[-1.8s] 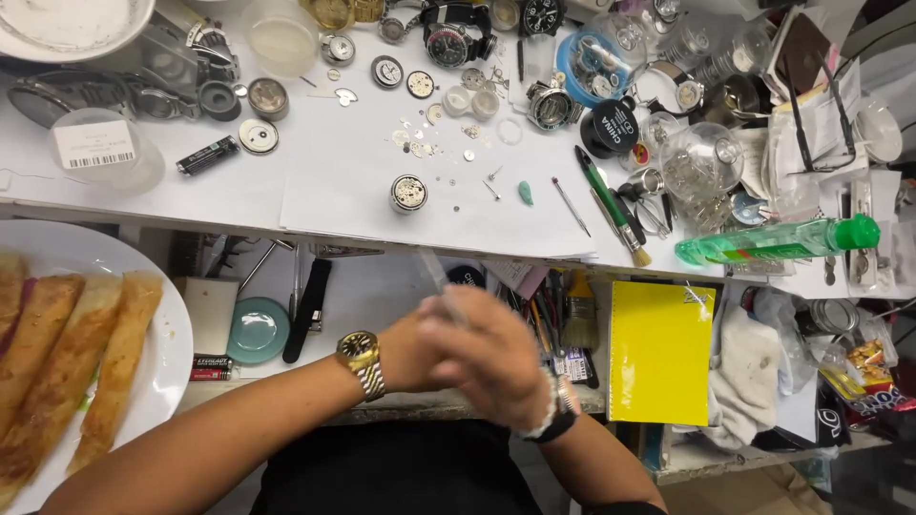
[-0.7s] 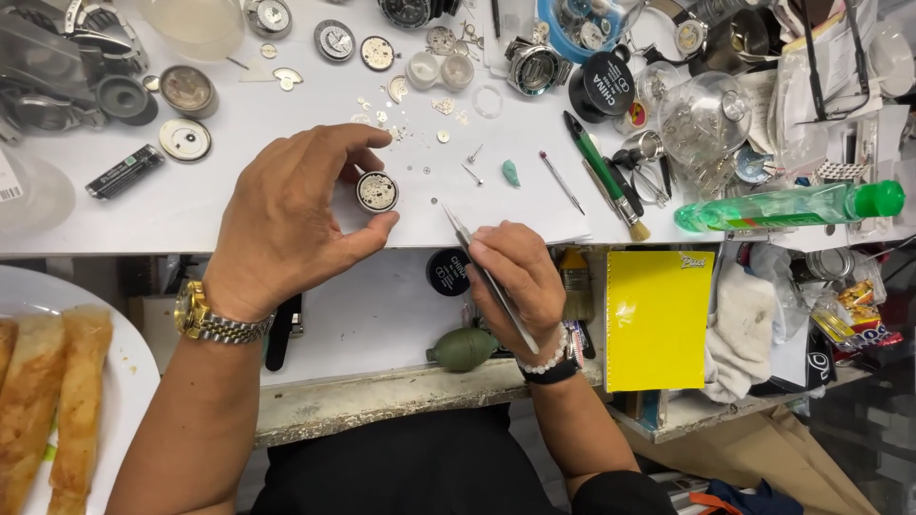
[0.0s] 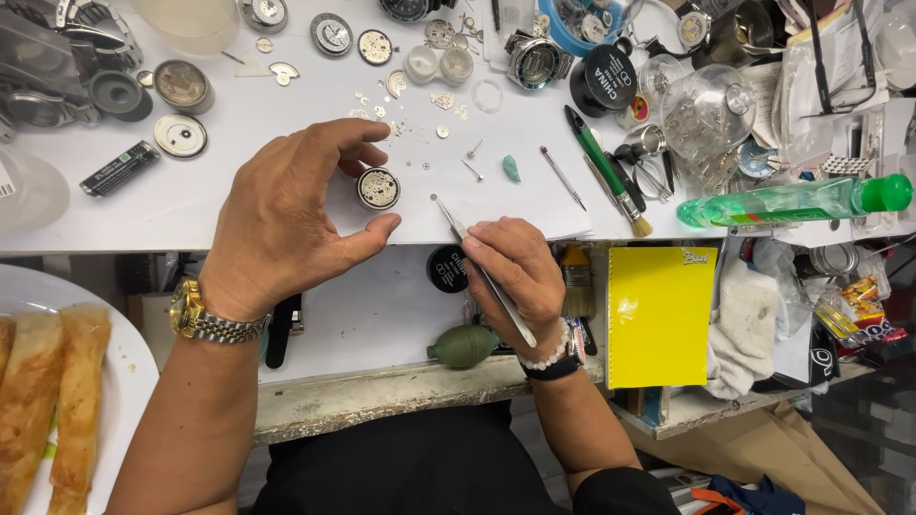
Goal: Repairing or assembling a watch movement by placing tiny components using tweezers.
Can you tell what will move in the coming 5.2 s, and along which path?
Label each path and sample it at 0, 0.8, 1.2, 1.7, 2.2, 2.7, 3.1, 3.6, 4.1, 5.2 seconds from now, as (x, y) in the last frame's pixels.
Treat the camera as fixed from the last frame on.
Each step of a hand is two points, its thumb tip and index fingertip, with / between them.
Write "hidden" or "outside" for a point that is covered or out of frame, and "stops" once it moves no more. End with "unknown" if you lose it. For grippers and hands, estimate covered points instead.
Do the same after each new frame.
steel tweezers: (487, 275) (500, 299) (473, 310) (334, 280) (368, 276) (358, 284) (360, 282) stops
red-capped precision screwdriver: (564, 179) (564, 179) (564, 179) (564, 179) (555, 164) (557, 168) (549, 164) stops
tiny watch gear: (434, 197) (455, 202) (437, 205) (414, 204) (435, 206) (428, 203) stops
left hand: (393, 214)/(378, 131) (467, 244)/(479, 249) (451, 241)/(464, 243) (392, 238)/(394, 232) (411, 231)/(413, 236) (399, 232)/(401, 245) (399, 227)/(402, 241) (400, 222)/(409, 237) (413, 235)/(412, 230) (409, 227)/(410, 233)
right hand: (467, 258)/(469, 244) (479, 271)/(483, 259) (502, 247)/(524, 229) (567, 177)/(566, 154) (563, 176)/(562, 154) (563, 176)/(563, 155) (559, 170)/(555, 150) (547, 167)/(544, 149) (476, 176)/(477, 176) (480, 184)/(483, 180)

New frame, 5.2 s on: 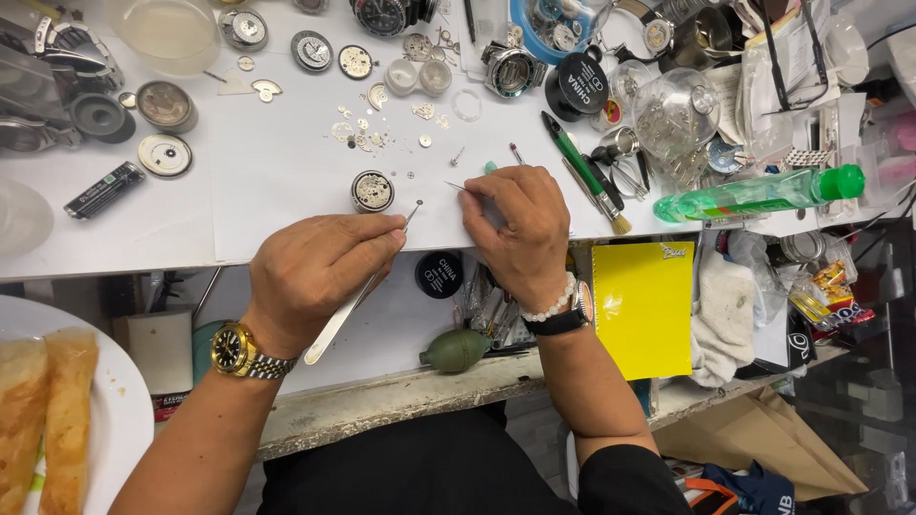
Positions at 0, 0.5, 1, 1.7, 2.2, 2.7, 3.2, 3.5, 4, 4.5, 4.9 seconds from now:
short black oiler: hidden hidden hidden hidden hidden (516, 108) (427, 68) (429, 63) (467, 211) (455, 215) (454, 215)
tiny watch gear: (419, 203) (419, 204) (440, 207) (437, 201) (422, 199) (417, 202) stops
left hand: (400, 232)/(401, 238) (395, 234)/(397, 237) (412, 248)/(414, 242) (413, 242)/(414, 234) (396, 226)/(399, 234) (391, 231)/(396, 235) (388, 239)/(392, 233) (386, 241)/(393, 234) (396, 233)/(394, 237) stops
right hand: (466, 188)/(468, 184) (465, 188)/(469, 180) (479, 191)/(482, 194) (655, 180)/(650, 184) (645, 172)/(643, 168) (520, 110)/(528, 99) (422, 73)/(425, 59) (423, 71)/(425, 58) (466, 216)/(484, 205) (455, 222)/(473, 211) (453, 221)/(472, 210)

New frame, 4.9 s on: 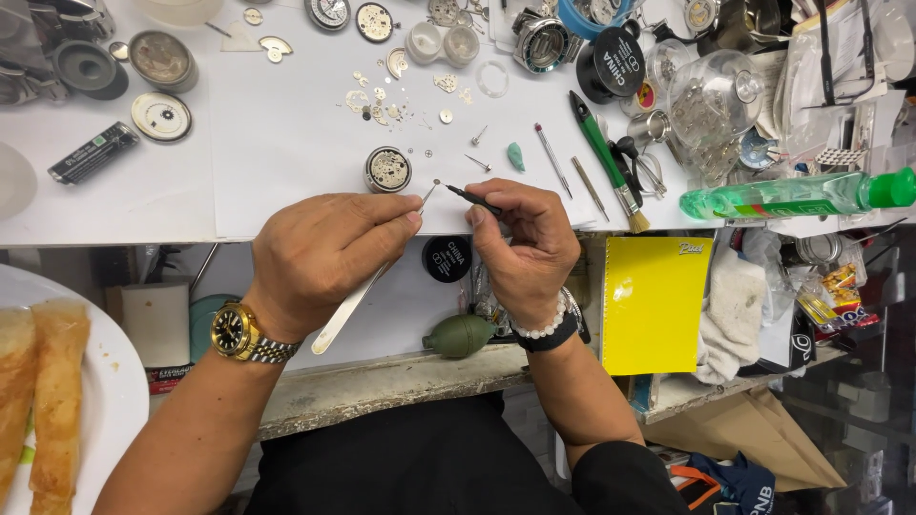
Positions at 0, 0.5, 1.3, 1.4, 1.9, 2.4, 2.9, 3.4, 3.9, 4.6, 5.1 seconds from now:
steel tweezers: (372, 272) (373, 272) (369, 283) (369, 291) (448, 316) (508, 261) (482, 253) (475, 251) (473, 250) (475, 246) (480, 243)
short black oiler: (474, 199) (473, 199) (535, 180) (533, 181) (543, 164) stops
tiny watch gear: (437, 182) (437, 182) (441, 189) (442, 195) (437, 199) (440, 166) (401, 179) (396, 176) (393, 176) hidden hidden
left hand: (417, 222)/(416, 222) (419, 223)/(419, 221) (415, 231)/(415, 234) (413, 239)/(415, 236) (452, 257)/(460, 251) (461, 205)/(449, 134) (417, 207)/(355, 64) (413, 199)/(360, 66) (410, 197)/(362, 68) stops
right hand: (475, 206)/(496, 196) (473, 207)/(494, 197) (538, 180)/(556, 145) (531, 184)/(547, 161) (478, 291)/(469, 297) (480, 252)/(491, 247) (463, 242)/(479, 238) (457, 240)/(470, 234) (455, 239)/(465, 230) (457, 236)/(473, 229) (454, 237)/(462, 220)

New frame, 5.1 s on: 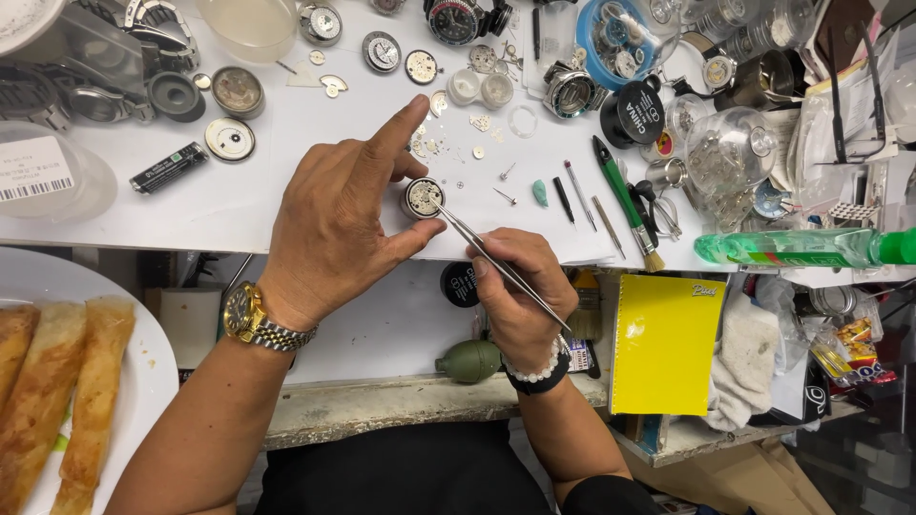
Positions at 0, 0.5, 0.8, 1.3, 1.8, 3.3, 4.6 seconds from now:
steel tweezers: (502, 267) (629, 290) (668, 224) (634, 231) (636, 227) hidden hidden
short black oiler: (564, 200) (564, 200) (564, 200) (564, 200) (564, 200) (564, 200) (515, 70)
gray metal precision screwdriver: (608, 227) (608, 227) (608, 227) (608, 227) (608, 227) (572, 176) hidden
left hand: (442, 221)/(416, 108) (439, 211)/(423, 113) (448, 209)/(463, 108) (446, 208)/(444, 106) (441, 209)/(438, 108) (441, 214)/(435, 106) (446, 222)/(427, 108)
right hand: (478, 260)/(487, 245) (662, 270)/(616, 263) (677, 234)/(674, 186) (625, 219)/(629, 204) (611, 221)/(616, 215) (570, 193)/(570, 159) (519, 72)/(516, 63)

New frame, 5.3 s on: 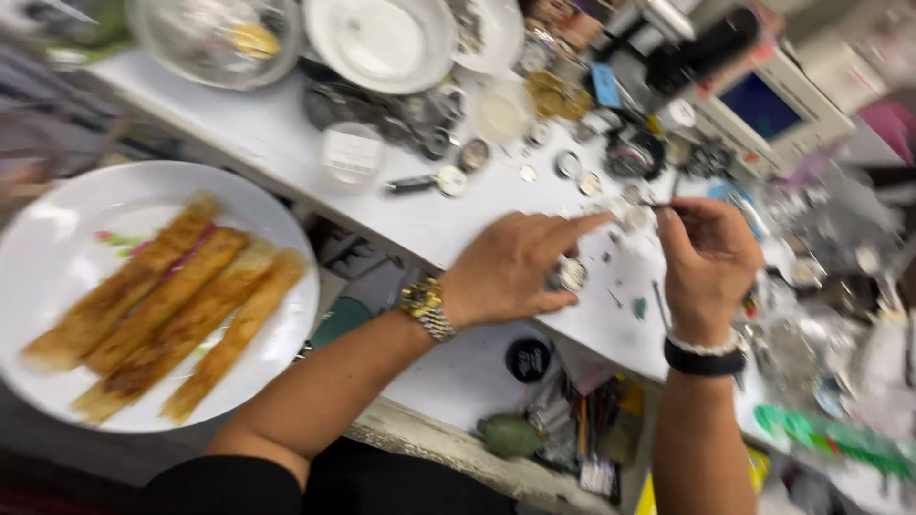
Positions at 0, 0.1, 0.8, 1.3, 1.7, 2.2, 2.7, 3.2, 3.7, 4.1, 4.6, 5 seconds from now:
short black oiler: (664, 206) (682, 222) (607, 309) (600, 302) (600, 303) (600, 303) (601, 302) (602, 303) (604, 303) (685, 282) (665, 320) (666, 324)
right hand: (660, 204)/(667, 195) (681, 229)/(690, 221) (612, 319)/(622, 310) (602, 315)/(616, 306) (600, 314)/(614, 304) (600, 313)/(613, 304) (600, 312)/(614, 302) (602, 314)/(615, 304) (605, 315)/(619, 306) (684, 291)/(699, 286) (670, 332)/(683, 330) (701, 376)/(719, 368)

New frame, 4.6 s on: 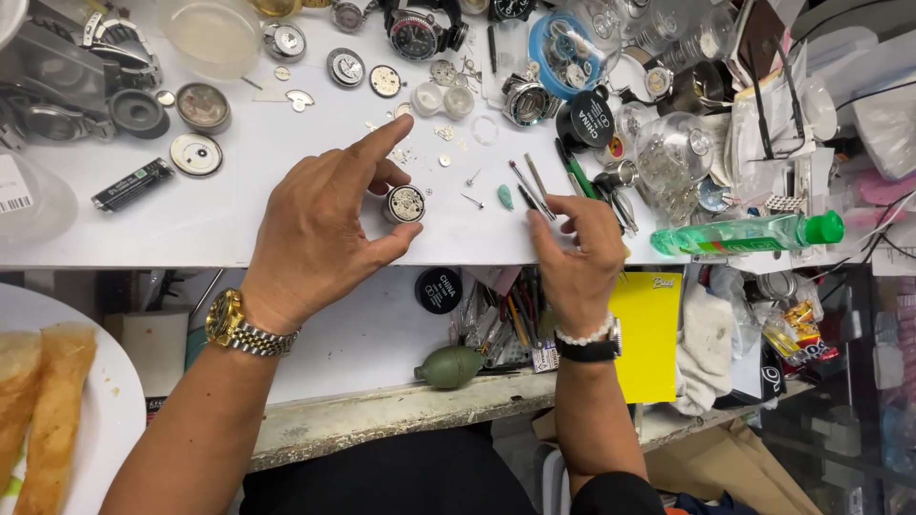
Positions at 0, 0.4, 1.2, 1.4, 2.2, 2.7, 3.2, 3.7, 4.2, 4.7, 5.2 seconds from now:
steel tweezers: (593, 227) (595, 227) (594, 237) (595, 238) (480, 237) (449, 215) (485, 230) (518, 278) (489, 288) (484, 280) (505, 277)
tiny metal watch plate: hidden hidden hidden hidden hidden (394, 147) (423, 154) (444, 216) (444, 211) (440, 203) (436, 202)
left hand: (413, 227)/(401, 122) (415, 229)/(399, 124) (419, 230)/(402, 124) (419, 231)/(405, 123) (408, 222)/(334, 75) (345, 162)/(287, 64) (419, 232)/(353, 85) (408, 236)/(399, 118) (415, 235)/(398, 116) (417, 232)/(398, 120) (415, 236)/(405, 122)
right hand: (540, 211)/(552, 203) (589, 238)/(602, 222) (591, 243)/(602, 232) (592, 242)/(596, 223) (457, 234)/(471, 207) (432, 209)/(426, 188) (466, 230)/(470, 213) (493, 275)/(494, 257) (477, 283)/(475, 271) (471, 279)/(470, 263) (477, 275)/(486, 253)

